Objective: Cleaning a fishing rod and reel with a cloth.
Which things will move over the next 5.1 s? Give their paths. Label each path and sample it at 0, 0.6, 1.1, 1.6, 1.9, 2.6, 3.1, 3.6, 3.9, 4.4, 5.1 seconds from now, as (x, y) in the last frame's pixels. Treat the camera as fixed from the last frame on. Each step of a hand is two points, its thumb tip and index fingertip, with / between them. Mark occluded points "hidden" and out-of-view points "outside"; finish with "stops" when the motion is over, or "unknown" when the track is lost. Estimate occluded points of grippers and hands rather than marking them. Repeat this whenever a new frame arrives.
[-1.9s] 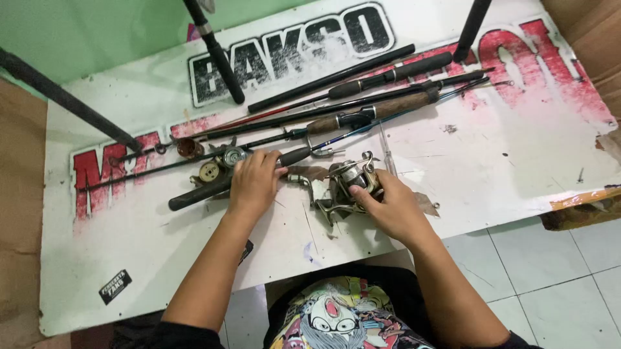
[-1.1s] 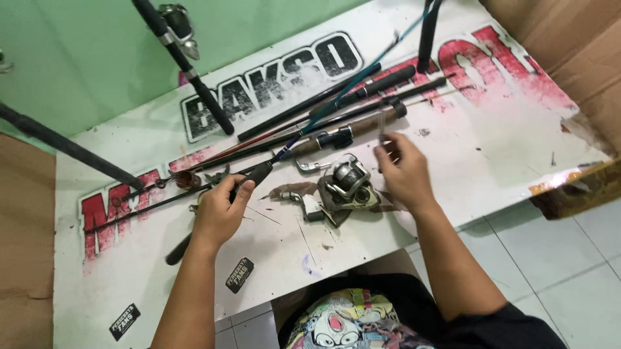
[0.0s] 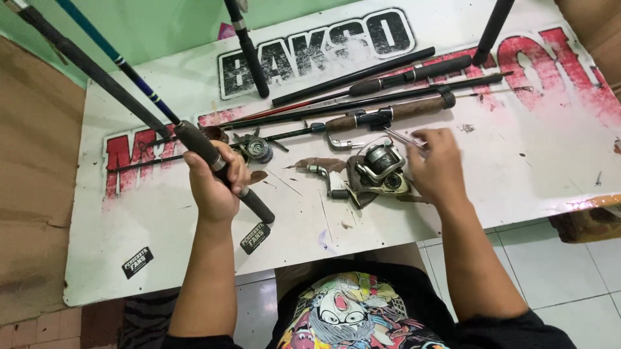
teal fishing rod with black grip: (160, 105) (204, 91) (266, 93) (312, 85) (400, 101) (412, 114) (408, 121) (406, 104) (400, 108) (405, 108) (422, 99)
grey cleaning cloth: (357, 190) (357, 190) (352, 193) (358, 139) (334, 135) (323, 159) (349, 139) (355, 112) (346, 129) (360, 118) (333, 132)
clear-handled screwdriver: (404, 139) (415, 147) stops
left hand: (180, 159)/(229, 159) (222, 151)/(245, 139) (257, 164)/(273, 151) (276, 171)/(284, 165) (309, 193)/(313, 179) (300, 205)/(303, 198) (297, 202)/(294, 183) (292, 191)/(295, 181) (295, 190)/(298, 185) (301, 187)/(300, 175) (306, 186)/(301, 184)
right hand: (408, 150)/(413, 138) (378, 174)/(378, 165) (358, 171)/(352, 170) (381, 139)/(378, 124) (366, 143)/(368, 139) (358, 169)/(363, 162) (379, 153)/(381, 142) (385, 130)/(385, 123) (374, 141)/(377, 135) (388, 132)/(389, 125) (360, 148)/(361, 146)

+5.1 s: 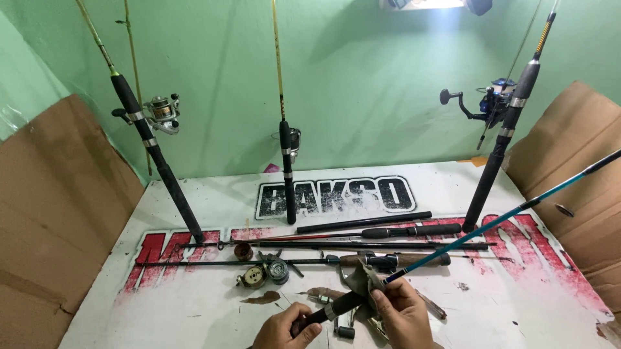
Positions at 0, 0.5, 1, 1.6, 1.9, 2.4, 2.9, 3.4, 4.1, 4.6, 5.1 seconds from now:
teal fishing rod with black grip: (427, 260) (416, 259) (423, 266) (422, 270) (429, 267) (424, 271) (423, 259) (422, 256) (420, 248) stops
grey cleaning cloth: (361, 282) (356, 290) (369, 296) (357, 301) (377, 285) (355, 298) (370, 284) (374, 283) (367, 282) (369, 282) (372, 278)
left hand: (320, 325)/(312, 321) (315, 328)/(310, 335) (324, 334)/(319, 326) (320, 344)/(316, 327) (315, 325)/(310, 322) (326, 332)/(321, 323) (315, 322)/(312, 329) (323, 320)/(318, 336) stops
right hand: (375, 295)/(376, 293) (370, 299)/(374, 298) (380, 298)/(377, 289) (369, 308)/(368, 299) (387, 295)/(385, 291) (366, 308)/(366, 299) (377, 294)/(378, 296) (376, 296)/(373, 294) (373, 307)/(380, 298) (367, 305)/(373, 299) (372, 299)/(384, 288)

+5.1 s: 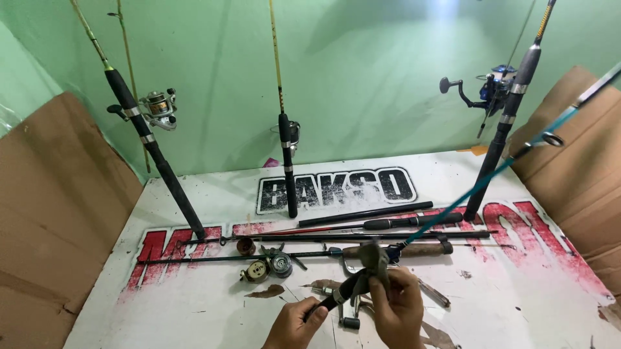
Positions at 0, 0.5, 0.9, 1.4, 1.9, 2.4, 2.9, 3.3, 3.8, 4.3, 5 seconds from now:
teal fishing rod with black grip: (419, 233) (403, 227) (396, 214) (394, 204) (413, 218) (419, 216) (409, 215) (404, 210) (401, 210) (405, 214) (414, 219)
grey cleaning cloth: (372, 265) (350, 276) (339, 288) (330, 295) (341, 292) (352, 298) (350, 296) (345, 300) (349, 289) (343, 289) (341, 293)
left hand: (324, 307)/(319, 324) (322, 302)/(321, 317) (330, 300)/(336, 296) (329, 300)/(334, 291) (330, 301)/(337, 302) (324, 304)/(324, 321) (322, 304)/(324, 320) (320, 301)/(323, 315) (318, 302)/(319, 311) (323, 302)/(321, 307) (324, 304)/(322, 303)
right hand: (373, 285)/(384, 274) (362, 293)/(367, 279) (352, 300)/(354, 292) (344, 310)/(344, 297) (343, 302)/(340, 285) (351, 286)/(346, 277) (355, 291)/(365, 286) (358, 295)/(345, 277) (359, 280)/(350, 266) (351, 289)/(345, 272) (350, 290)/(341, 273)

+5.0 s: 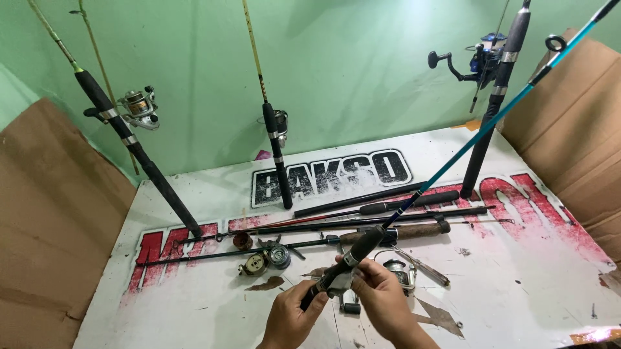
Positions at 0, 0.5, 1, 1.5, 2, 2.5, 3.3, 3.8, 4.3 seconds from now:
teal fishing rod with black grip: (411, 201) (426, 209) (420, 204) (416, 200) (414, 199) (420, 205) (429, 207) (407, 202) (404, 200)
grey cleaning cloth: (341, 281) (341, 285) (336, 291) (335, 292) (331, 292) (338, 299) (340, 300) (339, 307) (334, 307)
left hand: (324, 293)/(323, 292) (325, 294)/(317, 302) (319, 292)/(316, 310) (319, 291)/(321, 306) (319, 290)/(320, 307) (323, 299)/(323, 313) (329, 298)/(327, 294) (320, 291)/(323, 315) (319, 293)/(326, 300)
right hand: (350, 277)/(340, 261) (351, 284)/(343, 262) (344, 290)/(334, 264) (341, 292)/(334, 271) (336, 294)/(330, 282) (344, 300)/(333, 274) (347, 296)/(341, 288) (343, 306)/(339, 291) (335, 303)/(332, 291)

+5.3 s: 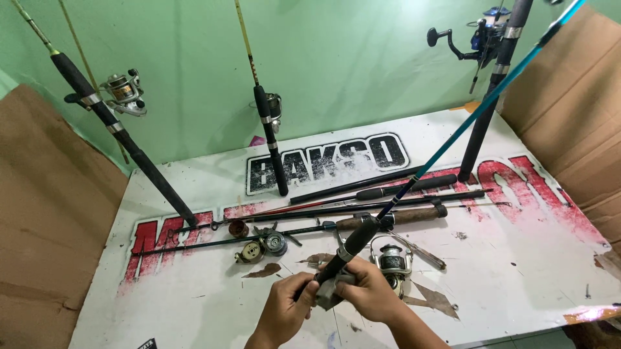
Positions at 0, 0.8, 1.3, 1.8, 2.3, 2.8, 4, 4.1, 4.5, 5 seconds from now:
teal fishing rod with black grip: (403, 191) (388, 203) (403, 229) (396, 225) (368, 217) (386, 221) (386, 227) (389, 224) (378, 235) (376, 244)
grey cleaning cloth: (332, 291) (339, 273) (349, 268) (359, 250) (377, 230) (354, 248) (360, 233) (366, 231) (395, 215) (397, 223)
left hand: (317, 283)/(322, 291) (324, 284)/(324, 288) (328, 285)/(320, 270) (316, 282)/(310, 277) (302, 279)/(297, 274) (308, 284)/(306, 286) (307, 286)/(301, 287) (307, 286)/(300, 289) (306, 288)/(299, 283) (309, 293)/(301, 276)
right hand: (331, 285)/(323, 271) (338, 273)/(330, 254) (352, 260)/(345, 254) (369, 245)/(362, 238) (379, 234)/(386, 229) (368, 256)/(362, 227) (375, 248)/(380, 240) (377, 246)/(383, 237) (411, 228)/(413, 221) (408, 238)/(410, 228)

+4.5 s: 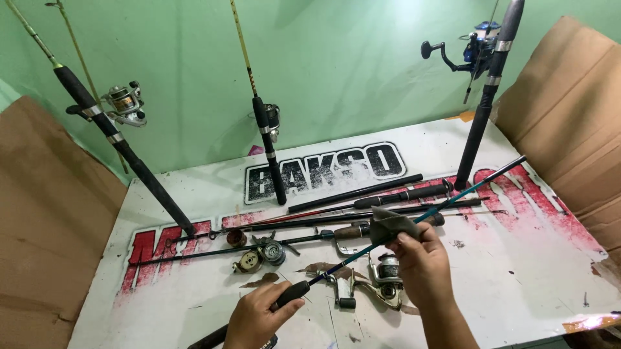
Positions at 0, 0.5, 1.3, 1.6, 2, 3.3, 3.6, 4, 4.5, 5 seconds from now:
teal fishing rod with black grip: (374, 246) (372, 255) (373, 252) (386, 247) (388, 247) (392, 248) (396, 244) (390, 245) (393, 241) (390, 248)
grey cleaning cloth: (390, 226) (392, 234) (387, 235) (351, 255) (343, 263) (333, 274) (342, 266) (342, 264) (334, 269) (338, 266)
left hand: (303, 300)/(295, 295) (305, 306)/(298, 288) (303, 295)/(299, 288) (309, 294)/(310, 289) (313, 295)/(313, 283) (323, 299)/(316, 293) (318, 301)/(306, 290) (309, 294)/(298, 303) (311, 296)/(299, 300) (309, 299)/(294, 293)
right hand: (406, 239)/(408, 232) (403, 249)/(405, 239) (398, 247)/(400, 239) (362, 273)/(362, 264) (354, 280)/(353, 264) (340, 289)/(338, 272) (347, 282)/(345, 272) (349, 279)/(349, 273) (340, 284)/(337, 271) (344, 278)/(346, 278)

